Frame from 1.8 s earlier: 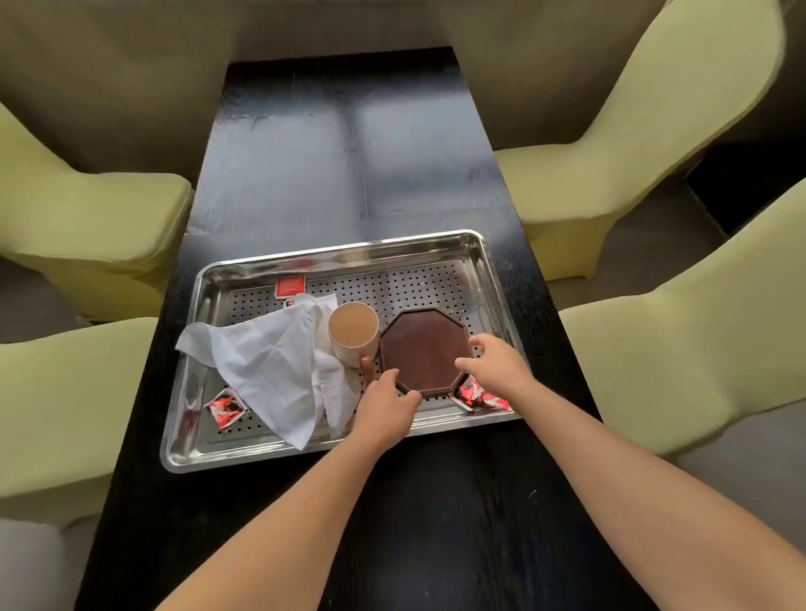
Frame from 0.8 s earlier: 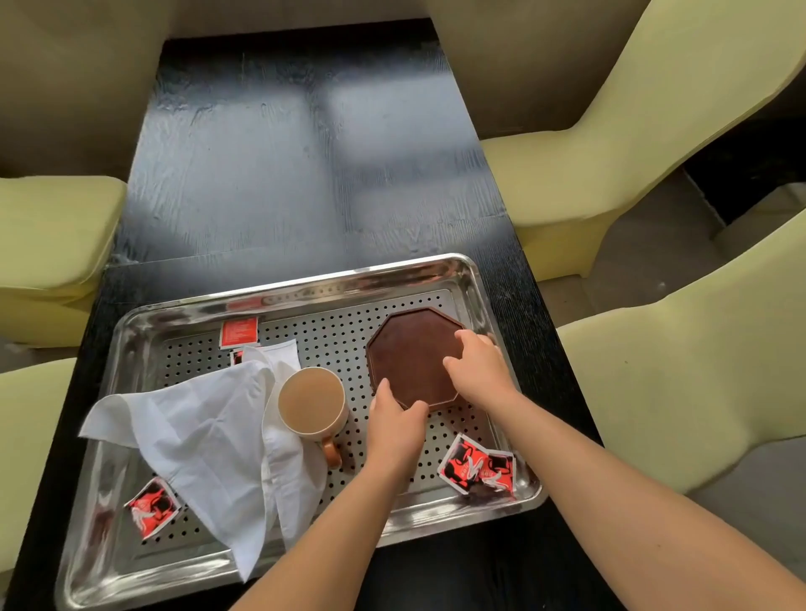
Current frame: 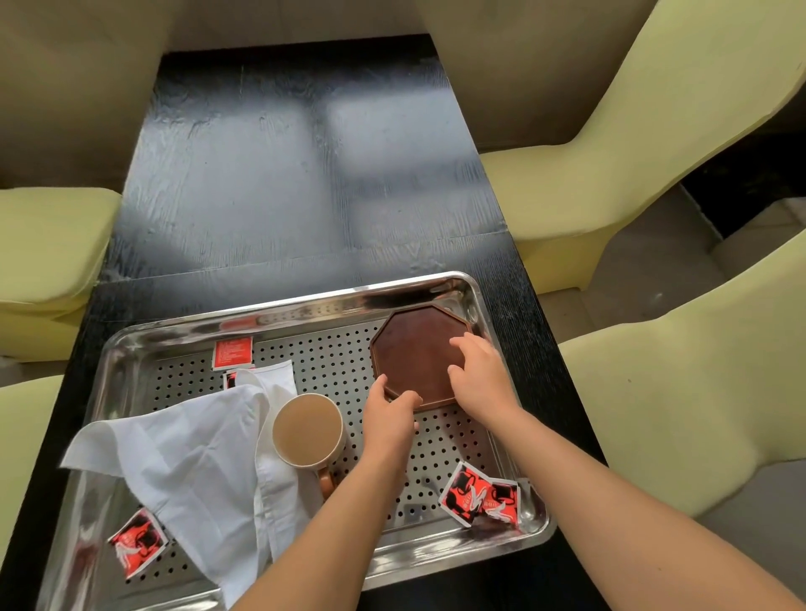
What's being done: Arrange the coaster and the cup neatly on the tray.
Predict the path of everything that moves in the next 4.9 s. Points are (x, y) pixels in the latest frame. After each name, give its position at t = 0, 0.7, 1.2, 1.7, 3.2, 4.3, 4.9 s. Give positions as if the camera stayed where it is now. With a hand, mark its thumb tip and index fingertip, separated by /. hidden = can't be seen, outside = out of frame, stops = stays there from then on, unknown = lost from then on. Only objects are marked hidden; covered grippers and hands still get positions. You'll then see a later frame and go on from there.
brown octagonal wooden coaster: (421, 355) (417, 358) (412, 381) stops
beige cup with brown handle: (309, 432) (309, 432) (309, 432) (309, 432) (417, 340) stops
left hand: (416, 397)/(384, 370) (410, 407)/(381, 375) (399, 523)/(390, 462) (273, 603)/(274, 565) (266, 572)/(260, 530) (231, 586)/(218, 534) (252, 553)/(238, 519)
right hand: (456, 364)/(454, 336) (449, 379)/(452, 352) (419, 418)/(416, 397) (308, 509)/(332, 492) (444, 368)/(446, 375) (385, 509)/(391, 486) (303, 528)/(329, 485)

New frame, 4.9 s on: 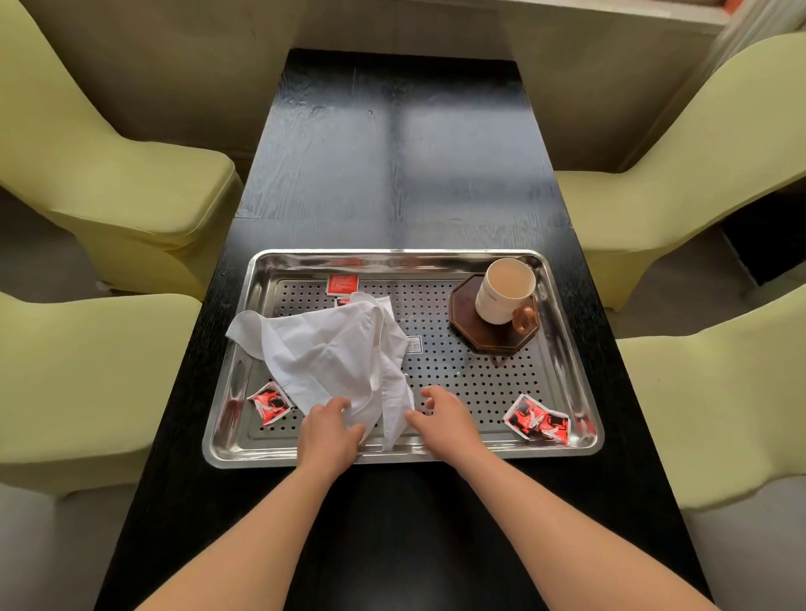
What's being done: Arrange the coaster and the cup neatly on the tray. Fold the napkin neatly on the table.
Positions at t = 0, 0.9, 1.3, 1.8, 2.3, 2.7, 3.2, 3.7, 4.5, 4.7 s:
white cloth napkin: (338, 360) (341, 313) (392, 377) outside outside (398, 610) (406, 600) (395, 510) outside (400, 601)
left hand: (361, 423)/(346, 401) (312, 340)/(319, 355) (278, 368)/(292, 342) (192, 586)/(210, 560) outside outside outside (244, 455)/(260, 426) outside outside
right hand: (406, 407)/(421, 387) (368, 311)/(351, 297) (491, 434)/(458, 390) (553, 602)/(539, 609) outside (543, 570)/(530, 575) (579, 607)/(569, 573) (671, 489)/(672, 485) outside outside

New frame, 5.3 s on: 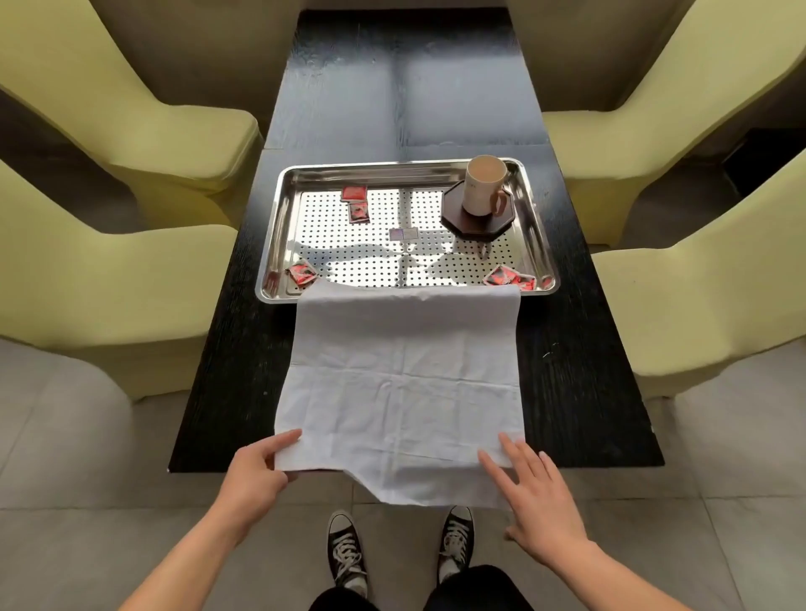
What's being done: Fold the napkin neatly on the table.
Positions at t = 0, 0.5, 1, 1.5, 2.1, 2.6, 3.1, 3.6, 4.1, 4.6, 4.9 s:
left hand: (283, 484)/(299, 435) (290, 426)/(287, 444) (294, 440)/(282, 468) (285, 458)/(276, 485) (272, 392)/(286, 406) (272, 384)/(288, 402) (298, 330)/(306, 344) (309, 332)/(309, 331) (304, 329)/(299, 327) (318, 379)/(285, 373) (310, 406)/(291, 403)
right hand: (506, 522)/(487, 443) (470, 543)/(487, 466) (540, 470)/(523, 450) (539, 461)/(533, 456) (529, 369)/(528, 385) (541, 383)/(533, 392) (528, 332)/(523, 346) (511, 325)/(513, 337) (511, 325)/(513, 337) (478, 361)/(477, 347) (482, 407)/(480, 399)

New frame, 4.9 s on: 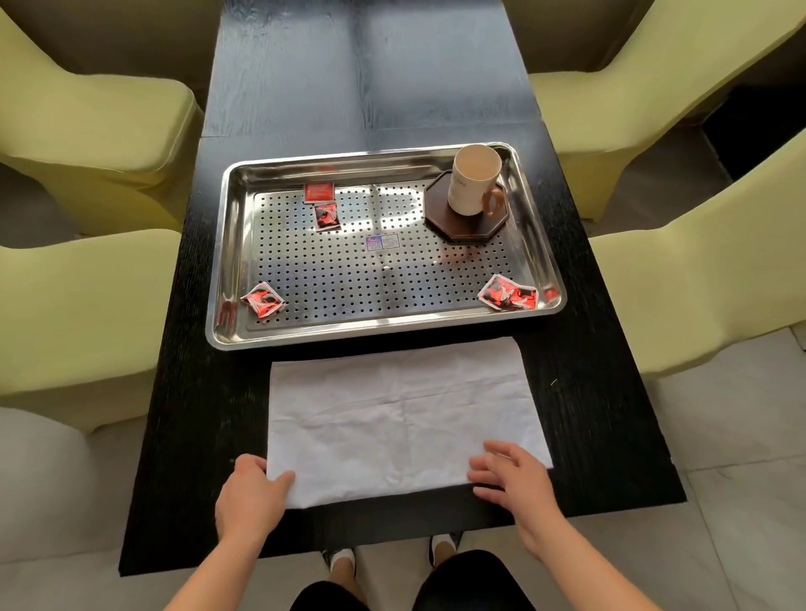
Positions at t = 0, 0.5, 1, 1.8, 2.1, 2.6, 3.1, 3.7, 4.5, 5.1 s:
white cloth napkin: (403, 421) (401, 422) (406, 421) (440, 411) (453, 411) (469, 406) (474, 409) (470, 407) (471, 411) (424, 423)
left hand: (288, 470)/(264, 470) (270, 470)/(267, 477) (278, 471)/(278, 463) (435, 448)/(430, 420) (479, 459)/(474, 433) (524, 451)/(522, 438) (554, 456)/(548, 437) (458, 490)/(452, 445) (417, 476)/(415, 463) (363, 495)/(364, 482)
right hand: (488, 457)/(484, 445) (514, 450)/(510, 440) (427, 475)/(420, 458) (399, 352)/(409, 363) (452, 347)/(464, 357) (493, 338)/(500, 344) (514, 337)/(517, 334) (526, 450)/(529, 437) (543, 447)/(548, 449) (487, 461)/(492, 463)

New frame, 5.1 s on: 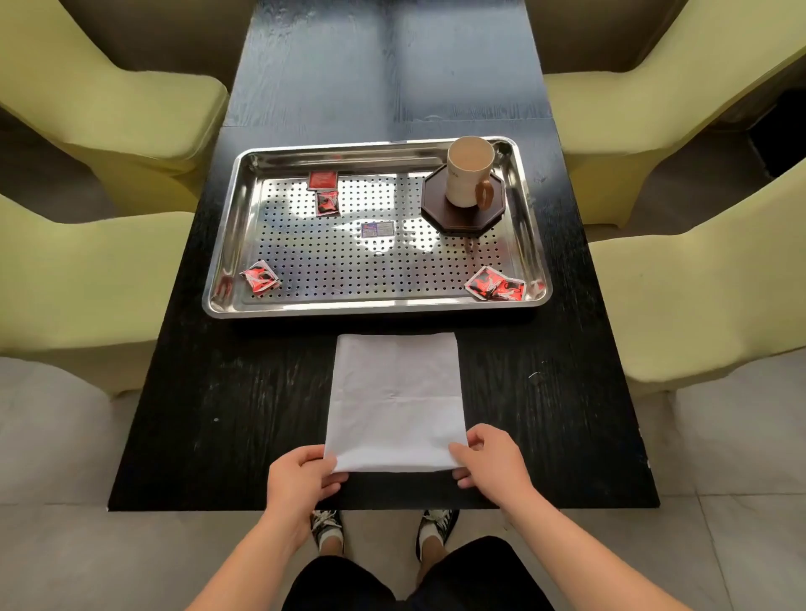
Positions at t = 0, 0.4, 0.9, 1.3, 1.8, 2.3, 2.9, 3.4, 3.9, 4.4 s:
white cloth napkin: (395, 402) (392, 411) (389, 420) (387, 401) (384, 410) (383, 403) stops
left hand: (329, 463)/(333, 451) (321, 472)/(330, 438) (305, 503)/(328, 463) (327, 447)/(331, 430) (321, 443)/(328, 440) (321, 423)/(322, 428) (318, 409)/(318, 416) (323, 404)/(322, 406) (320, 422)/(317, 400) (361, 431)/(339, 382)
right hand: (453, 443)/(458, 446) (455, 457)/(465, 436) (477, 476)/(454, 448) (455, 428)/(447, 417) (450, 410)/(444, 416) (439, 375)/(434, 385) (439, 393)/(443, 372) (447, 395)/(452, 379) (452, 398)/(453, 382) (425, 414)/(428, 373)

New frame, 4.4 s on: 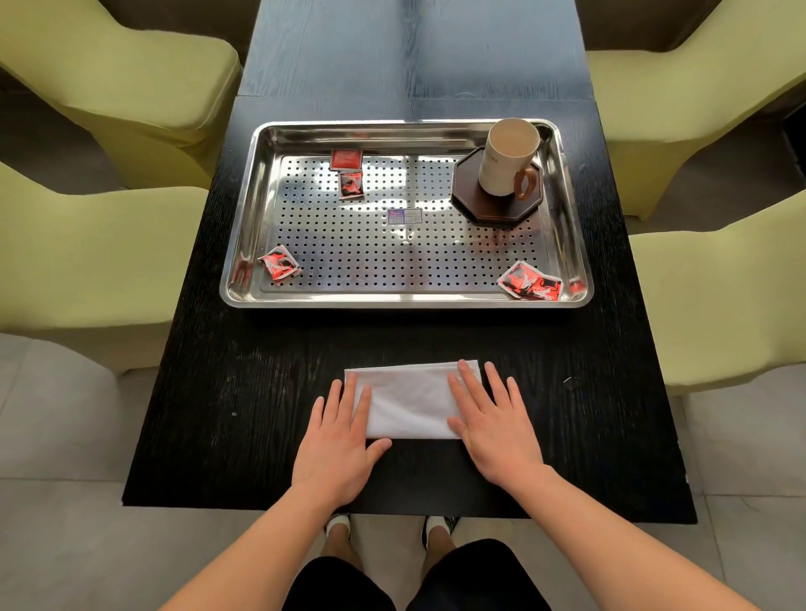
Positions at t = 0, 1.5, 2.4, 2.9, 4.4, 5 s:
white cloth napkin: (412, 401) (412, 401) (416, 399) (432, 397) (455, 396) (455, 398)
left hand: (387, 433)/(364, 381) (381, 464)/(366, 407) (362, 410)/(364, 414) (387, 404)/(390, 393) (448, 426)/(438, 392) (453, 423)/(451, 374)
right hand: (453, 417)/(457, 373) (437, 417)/(454, 363) (457, 463)/(462, 424) (412, 382)/(412, 362) (478, 438)/(482, 417) (482, 412)/(486, 378)

